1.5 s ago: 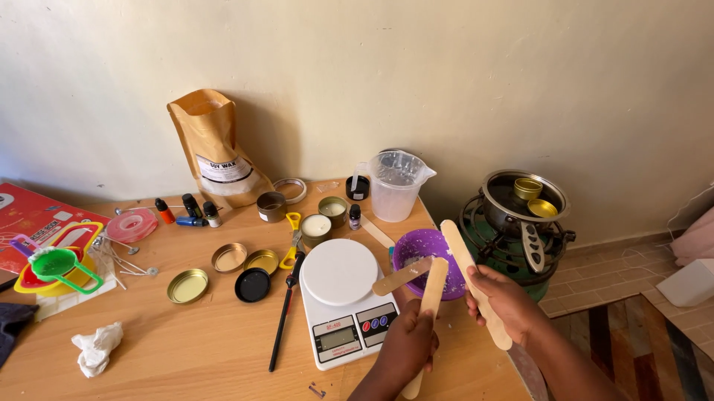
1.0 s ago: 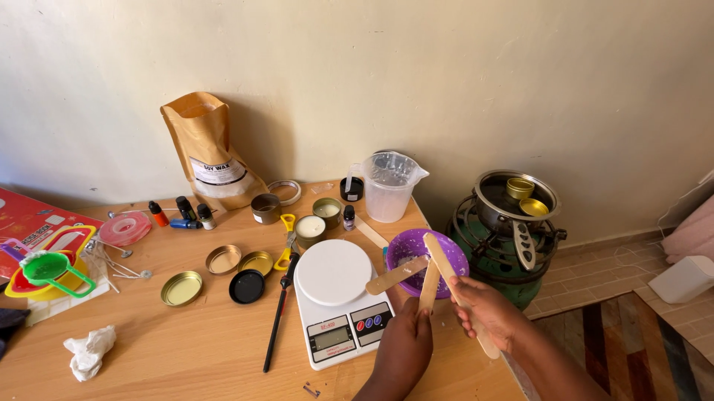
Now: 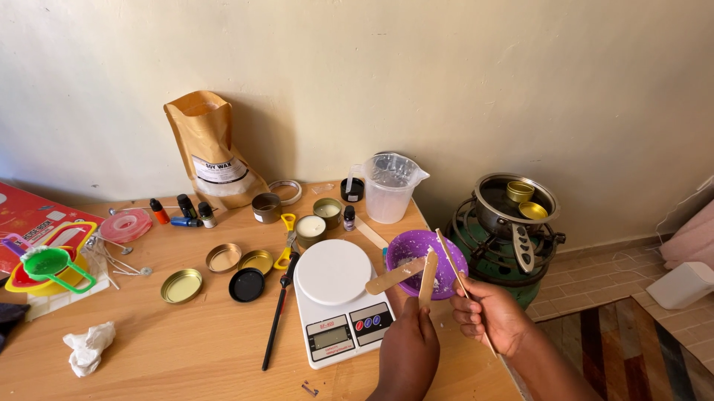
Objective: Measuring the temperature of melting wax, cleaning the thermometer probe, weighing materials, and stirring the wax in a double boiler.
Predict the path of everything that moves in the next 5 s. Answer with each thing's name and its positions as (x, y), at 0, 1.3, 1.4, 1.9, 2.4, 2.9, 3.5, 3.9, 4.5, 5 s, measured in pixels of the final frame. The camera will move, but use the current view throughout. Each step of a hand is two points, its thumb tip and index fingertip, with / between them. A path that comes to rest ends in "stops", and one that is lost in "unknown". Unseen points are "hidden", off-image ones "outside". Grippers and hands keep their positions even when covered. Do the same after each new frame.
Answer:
wooden stirring stick: (425, 295) (410, 272) (414, 276) (435, 289) (432, 288) stops
wooden scraping stick: (465, 292) (457, 315) (461, 308) (465, 285) (465, 289) (469, 292) (466, 303) (471, 303) (460, 273) (477, 267)
left hand: (426, 311)/(425, 321) (407, 301)/(410, 298) (411, 306)/(411, 301) (432, 317)/(432, 314) (428, 319)/(428, 314) (428, 314)/(428, 312) (426, 313)/(426, 312) (423, 304)/(424, 310) (424, 303)/(425, 312) (428, 291)/(423, 311)
right hand: (459, 278)/(462, 292) (450, 297)/(452, 313) (454, 292)/(456, 308) (460, 270)/(463, 285) (460, 278)/(455, 281) (464, 278)/(462, 285) (460, 287)/(459, 306) (467, 292)/(460, 314) (466, 284)/(473, 297) (480, 270)/(466, 283)

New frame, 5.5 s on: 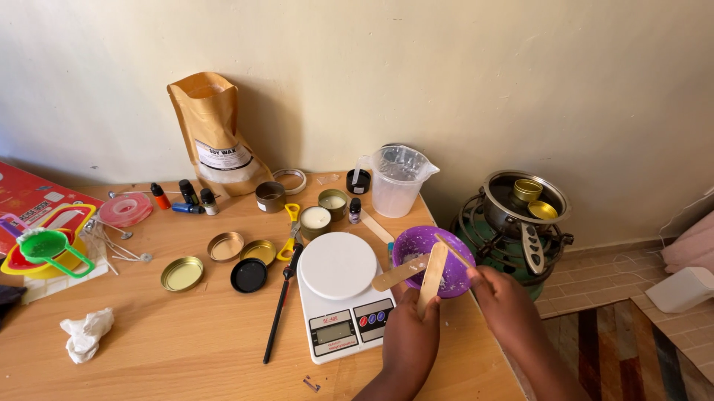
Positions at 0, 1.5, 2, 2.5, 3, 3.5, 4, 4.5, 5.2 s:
wooden stirring stick: (428, 292) (420, 279) (425, 288) stops
wooden scraping stick: (470, 265) (482, 306) (466, 276) (466, 276) (453, 295) (480, 270) (478, 264) (472, 263) (464, 288)
left hand: (435, 297)/(430, 309) (422, 297)/(418, 279) (427, 303)/(428, 293) (426, 306)/(424, 294) (423, 304)/(426, 295) (423, 302)/(424, 283) (426, 301)/(430, 285) (424, 307)/(428, 287) (432, 300)/(423, 291)
right hand: (470, 272)/(465, 289) (480, 293)/(468, 300) (472, 301)/(468, 265) (469, 290)/(465, 266) (470, 310)/(457, 286) (489, 278)/(479, 265) (493, 280)/(480, 264) (487, 280)/(477, 263) (476, 300)/(467, 280)

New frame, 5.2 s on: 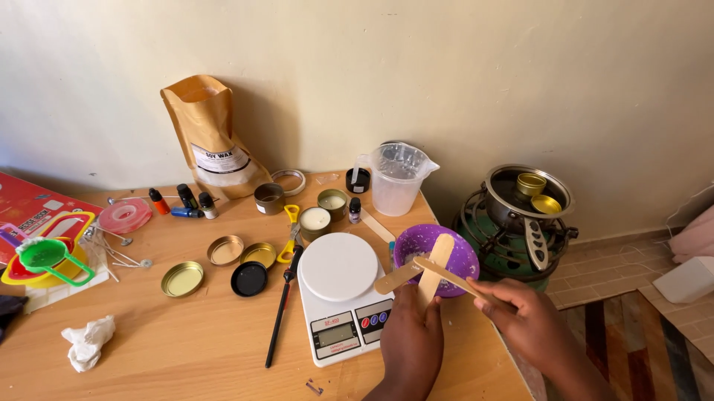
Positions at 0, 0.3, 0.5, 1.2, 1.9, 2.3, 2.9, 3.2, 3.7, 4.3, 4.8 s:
wooden stirring stick: (430, 283) (431, 289) (429, 285) (425, 276) (426, 284) (429, 282) (422, 310) (424, 315) (421, 290) (424, 291) (422, 285)
wooden scraping stick: (465, 286) (486, 260) (495, 267) (492, 266) (494, 288) (500, 275) (481, 271) (480, 279) (472, 280) (479, 271) (475, 261)
left hand: (433, 299)/(424, 291) (435, 304)/(426, 301) (434, 302)/(424, 299) (428, 298)/(420, 289) (428, 298)/(417, 288) (425, 288)/(436, 314) (428, 288)/(423, 323) (432, 286)/(425, 325) (421, 282)/(421, 300) (426, 284)/(423, 322) (425, 284)/(421, 310)
right hand: (478, 299)/(469, 279) (492, 277)/(488, 256) (493, 279)/(492, 257) (491, 280)/(491, 260) (507, 307)/(502, 277) (512, 292)/(501, 297) (490, 288)/(480, 276) (492, 295)/(481, 279) (484, 294)/(469, 272) (487, 287)/(472, 272) (494, 292)/(476, 257)

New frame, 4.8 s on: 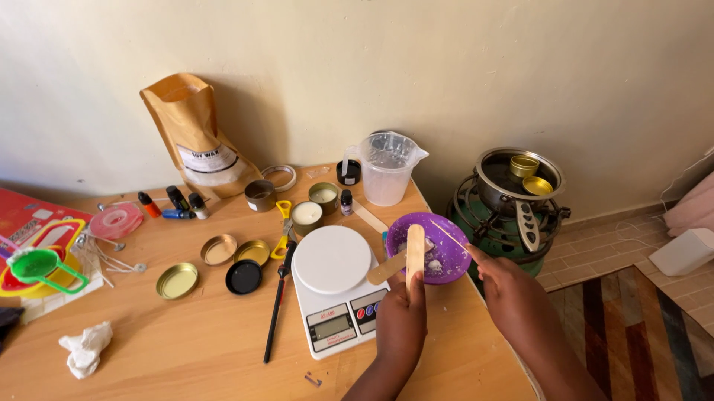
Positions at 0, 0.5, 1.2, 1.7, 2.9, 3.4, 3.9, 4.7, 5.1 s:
wooden stirring stick: (415, 276) (425, 279) (418, 304) (419, 292) (427, 288) (494, 236) (470, 223) (358, 265) (538, 241)
wooden scraping stick: (466, 250) (463, 254) (492, 266) (503, 275) (441, 279) (441, 279) (435, 288) (189, 380) (204, 326)
wax-coated wooden stick: (397, 263) (397, 263) (397, 263) (397, 263) (397, 263) (397, 263) (398, 264) (127, 378) (159, 349)
purple plastic bowl: (428, 248) (428, 248) (428, 248) (428, 248) (428, 248) (428, 248) (432, 254) (185, 337) (190, 316)
left hand: (418, 276)/(415, 301) (429, 280)/(419, 318) (422, 286)/(429, 315) (420, 278)/(433, 303) (431, 281)/(444, 287) (415, 300)/(424, 317) (414, 281)/(411, 289) (161, 380)/(169, 379) unknown
right hand: (487, 279)/(467, 246) (480, 280)/(458, 251) (491, 287)/(498, 259) (481, 286)/(470, 286) (493, 297)/(478, 291) (508, 262)/(496, 260) (489, 247)/(479, 244) (401, 296)/(391, 302) (577, 274)/(564, 265)

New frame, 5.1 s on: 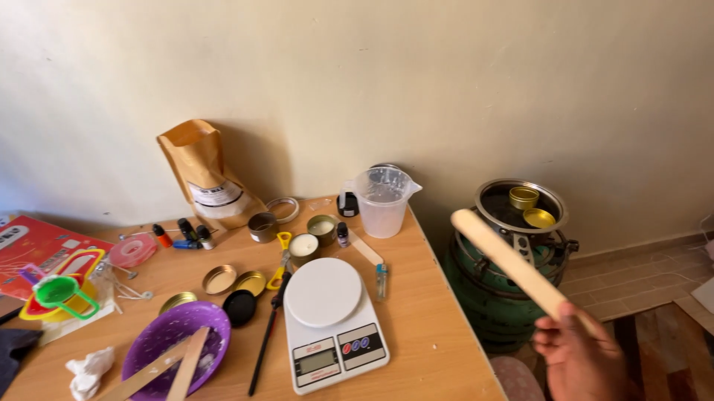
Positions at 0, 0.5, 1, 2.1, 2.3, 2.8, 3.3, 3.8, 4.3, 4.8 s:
wooden stirring stick: (527, 277) (625, 243) (571, 209) (533, 211) (539, 209) (517, 211) (522, 211) (523, 211) (565, 199) (561, 192)
small gold tin: (523, 197) (523, 197) (523, 197) (510, 204) (505, 205) (496, 202) stops
right hand: (566, 313)/(554, 303) (659, 260)/(657, 261) (583, 218)/(589, 216) (542, 220)/(547, 215) (551, 221)/(552, 211) (528, 219)/(529, 212) (532, 223)/(539, 215) (535, 223)/(540, 215) (599, 198)/(616, 194) (592, 181)/(593, 182)

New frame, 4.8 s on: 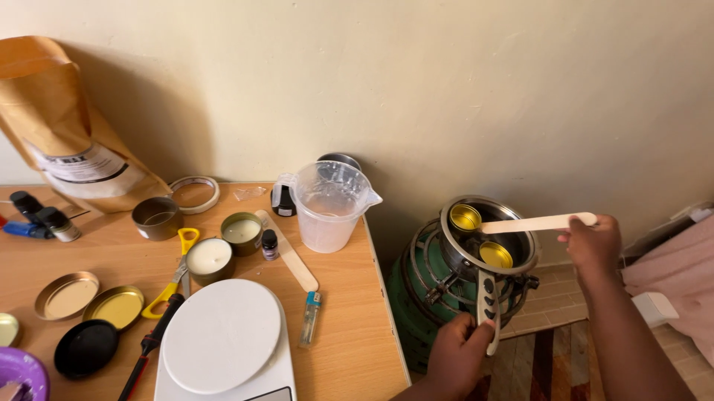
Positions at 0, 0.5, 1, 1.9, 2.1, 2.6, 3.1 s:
wooden stirring stick: (538, 224) (523, 234) (518, 242) (521, 243) (530, 228) (578, 224) (562, 240)
small gold tin: (465, 218) (463, 221) (462, 224) (479, 212) (483, 210) (489, 217) (489, 217)
right hand: (575, 219)/(575, 220) (552, 231)/(554, 233) (546, 244)/(547, 243) (561, 247)/(563, 247) (565, 235)/(573, 238) (619, 234)/(631, 239) (598, 246)/(602, 248)

